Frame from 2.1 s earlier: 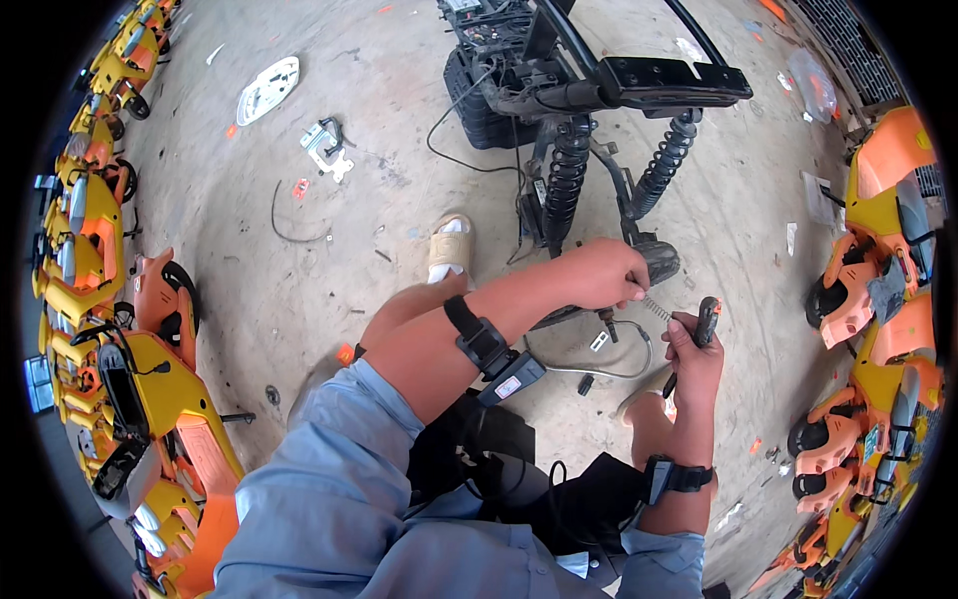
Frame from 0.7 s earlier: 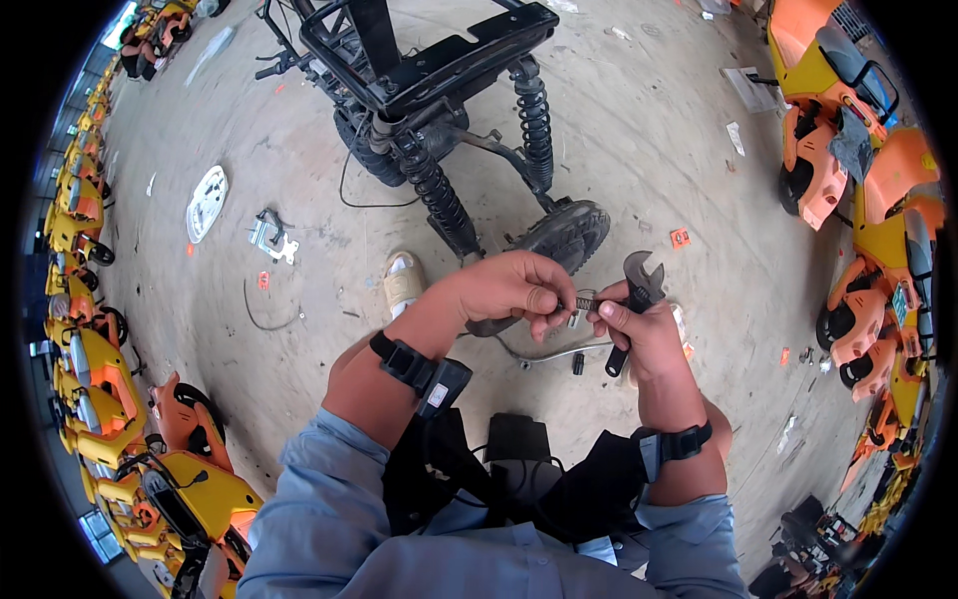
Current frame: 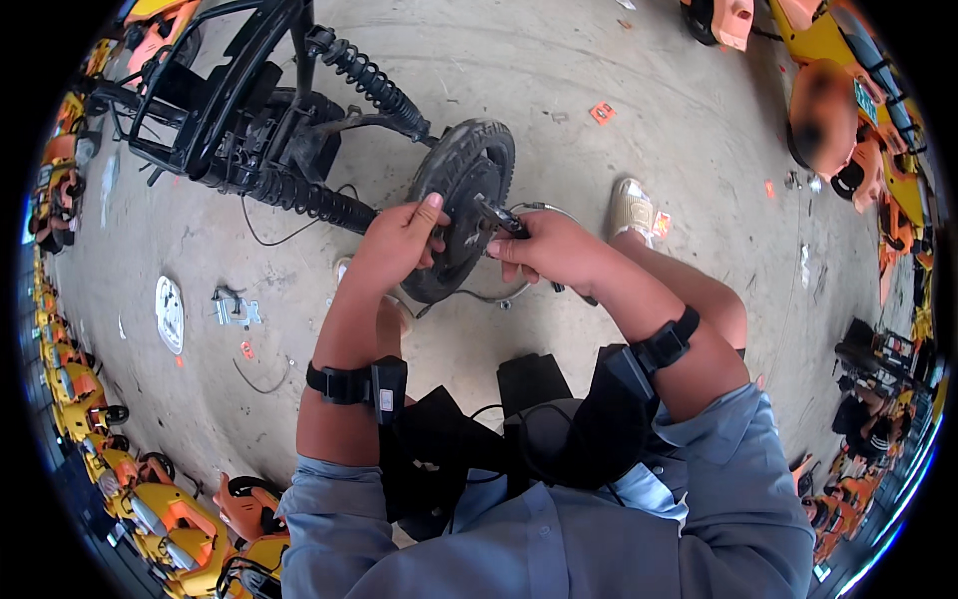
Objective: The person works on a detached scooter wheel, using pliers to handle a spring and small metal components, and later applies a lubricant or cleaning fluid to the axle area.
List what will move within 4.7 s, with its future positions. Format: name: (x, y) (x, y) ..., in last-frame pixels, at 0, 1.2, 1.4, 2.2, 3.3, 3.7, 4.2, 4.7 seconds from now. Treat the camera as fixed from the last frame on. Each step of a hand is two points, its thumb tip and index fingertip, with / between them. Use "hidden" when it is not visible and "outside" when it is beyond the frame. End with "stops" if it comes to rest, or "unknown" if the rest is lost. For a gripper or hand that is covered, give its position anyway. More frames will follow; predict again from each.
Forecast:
adjustable wrench with black handle: (510, 225) (532, 269) (526, 263) (514, 271) stops
small metal nut: hidden (491, 299) (491, 299) hidden (515, 230) stops
left hand: (437, 196)/(439, 226) (400, 257)/(390, 261) (396, 260)/(386, 263) (417, 272)/(403, 270) (450, 238)/(398, 185) (452, 241)/(400, 186) stops
right hand: (500, 246)/(509, 254) (544, 256)/(544, 257) (540, 255)/(541, 253) (509, 293)/(522, 292) (513, 235)/(523, 231) (515, 236)/(525, 232) (520, 230)/(526, 234) (528, 218)/(513, 246)

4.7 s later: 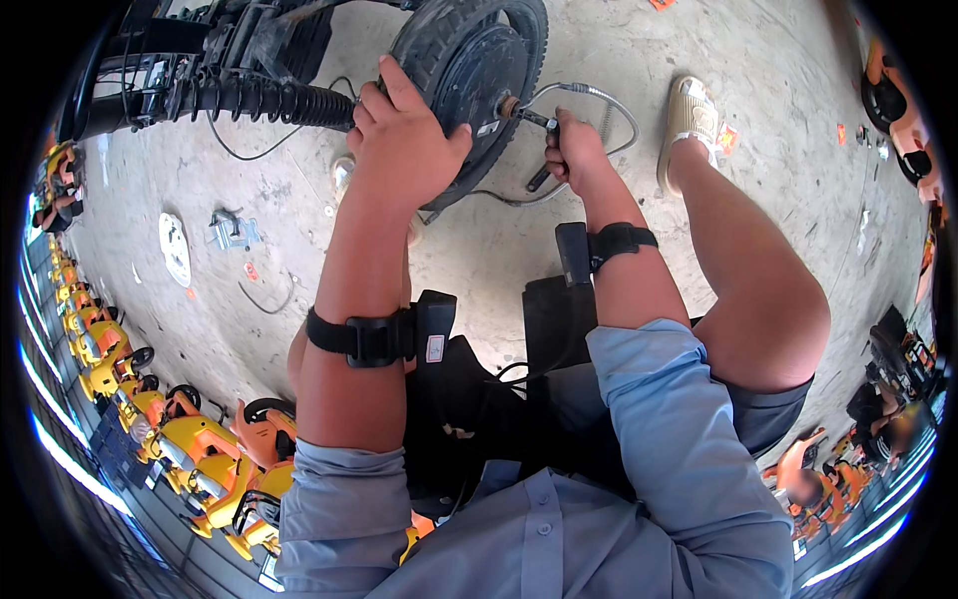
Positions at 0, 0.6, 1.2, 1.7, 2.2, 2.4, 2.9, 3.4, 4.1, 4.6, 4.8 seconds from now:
black scooter wheel with hub motor and cable: (469, 93) (478, 88) (475, 95) (407, 73) (380, 46) (406, 47) (422, 80) (502, 151) (563, 235) (453, 116) (453, 116)
left hand: (459, 127)/(375, 62) (456, 124)/(384, 60) (439, 113)/(389, 55) (380, 84)/(331, 38) (340, 84)/(335, 76) (379, 71)/(376, 64) (432, 67)/(434, 46) (637, 427)/(634, 381) (681, 542)/(722, 464) (511, 60)/outside unknown
right hand: (562, 107)/(541, 141) (579, 122)/(560, 135) (542, 125)/(551, 131) unknown

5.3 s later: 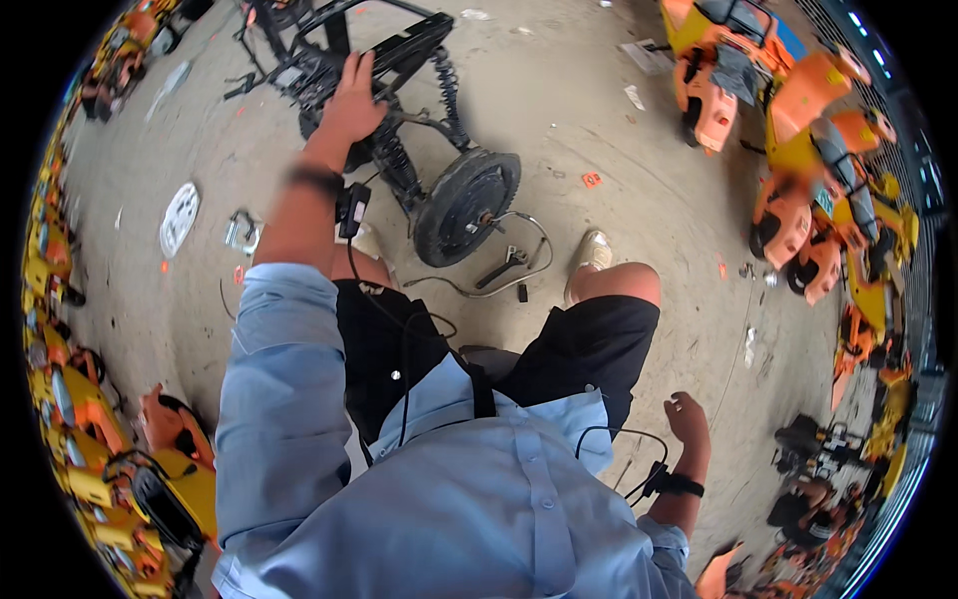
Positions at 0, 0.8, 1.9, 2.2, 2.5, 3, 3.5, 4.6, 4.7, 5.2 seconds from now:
silver flange nut: hidden (380, 417) (380, 417) (380, 417) (380, 417) (380, 417) (385, 416) (289, 291) (276, 270) (474, 227)
left hand: (381, 101)/(370, 52) (372, 479)/(377, 479) (449, 454)/(454, 453) (434, 439)/(434, 438) (428, 432)/(425, 428) (412, 427)/(400, 423) (407, 417)/(395, 412) (268, 316)/(267, 308) (288, 270)/(284, 257) (468, 230)/(463, 190)
right hand: (668, 404)/(676, 397) (665, 245)/(665, 246) (595, 131)/(603, 99) (592, 132)/(595, 98) (618, 141)/(625, 112) (652, 186)/(654, 169) (609, 261)/(616, 243) (488, 172)/(494, 168) (471, 209)/(477, 207) (476, 223)/(475, 228)

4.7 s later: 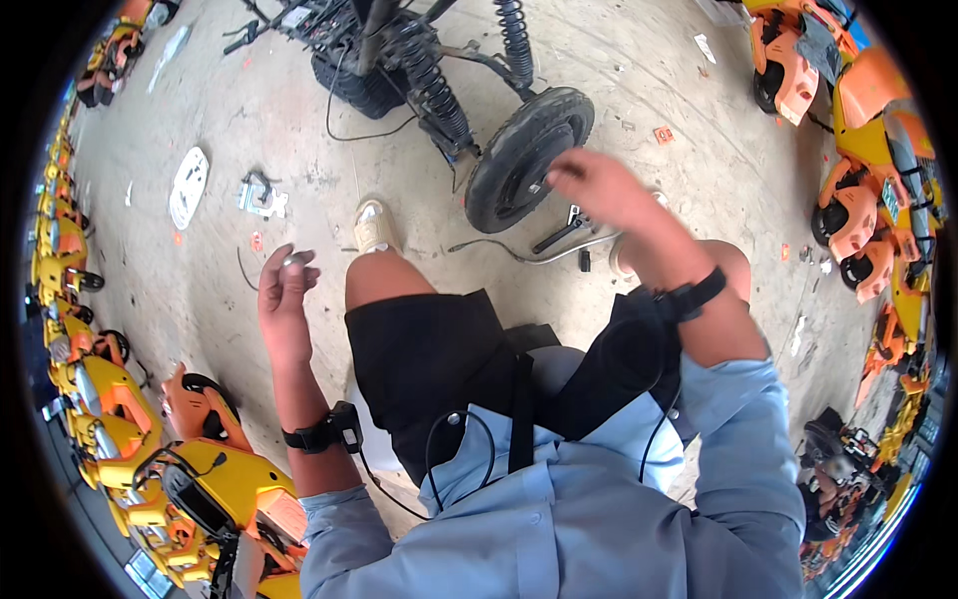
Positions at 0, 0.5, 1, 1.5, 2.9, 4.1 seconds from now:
black scooter wheel with hub motor and cable: (528, 159) (528, 159) (532, 153) (533, 154) (579, 192) (586, 153)
silver flange nut: (287, 262) (549, 194) (599, 216) (570, 202) (599, 166) (482, 192)
left hand: (302, 266)/(296, 244) (544, 199)/(536, 147) (517, 155)/(495, 114) (519, 157)/(501, 113) (598, 173)/(596, 170) (488, 188)/(483, 191)
right hand: (553, 176)/(556, 171) (551, 189)/(548, 194) (597, 212)/(599, 211) (570, 208)/(570, 207) (613, 171)/(602, 174) (573, 203)/(574, 154)

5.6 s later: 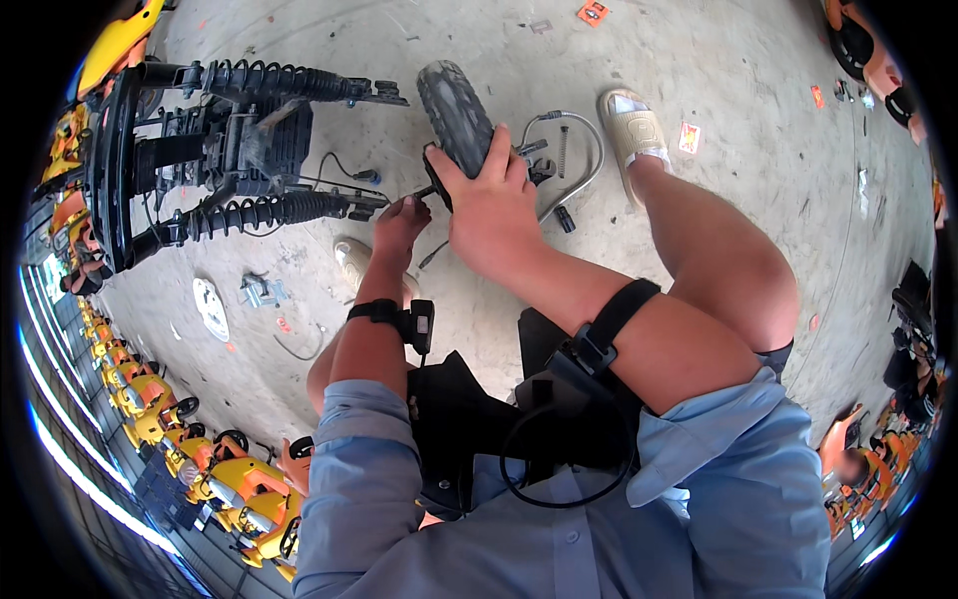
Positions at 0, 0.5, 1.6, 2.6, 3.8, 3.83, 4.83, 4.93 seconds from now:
black scooter wheel with hub motor and cable: (461, 135) (449, 164) (415, 189) stops
silver flange nut: (412, 199) (395, 229) (300, 211) (333, 200) (282, 78) (282, 80) hidden hidden
left hand: (415, 199)/(421, 197) (404, 235)/(393, 228) (288, 224)/(314, 186) (284, 216)/(301, 197) (200, 224)/(172, 217) (200, 225)/(173, 218) (193, 222)/(174, 223) (192, 223)/(174, 223)
right hand: (463, 206)/(441, 158) (402, 171)/(467, 105) (329, 236)/(305, 188) (326, 212)/(322, 174) (274, 77)/(281, 73) (275, 78)/(282, 74) (269, 80)/(279, 80) (270, 83)/(278, 83)

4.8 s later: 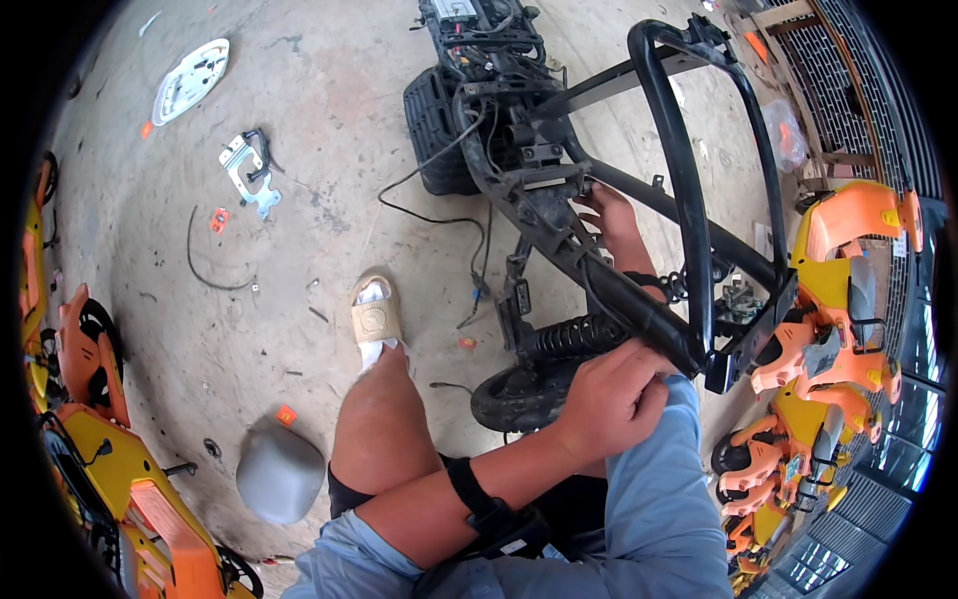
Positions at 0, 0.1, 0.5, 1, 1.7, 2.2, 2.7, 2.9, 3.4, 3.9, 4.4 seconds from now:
silver flange nut: hidden hidden hidden (591, 188) (631, 273) (665, 373) (622, 438) (604, 434) (754, 285) (709, 220) (725, 229)
left hand: (653, 374)/(670, 368) (655, 376)/(671, 367) (658, 374)/(675, 367) (656, 380)/(669, 368) (657, 403)/(672, 404) (623, 414)/(634, 397) (601, 444)/(632, 432) (584, 438)/(619, 428) (740, 310)/(753, 272) (707, 238)/(717, 206) (708, 264)/(754, 178)
right hand: (594, 182)/(585, 181) (591, 183)/(582, 181) (589, 179)/(582, 183) (597, 184)/(590, 184) (600, 223)/(596, 218) (674, 380)/(666, 360) (619, 439)/(626, 430) (597, 437)/(609, 423) (663, 447)/(655, 437) (681, 467)/(673, 459) (627, 494)/(623, 476)

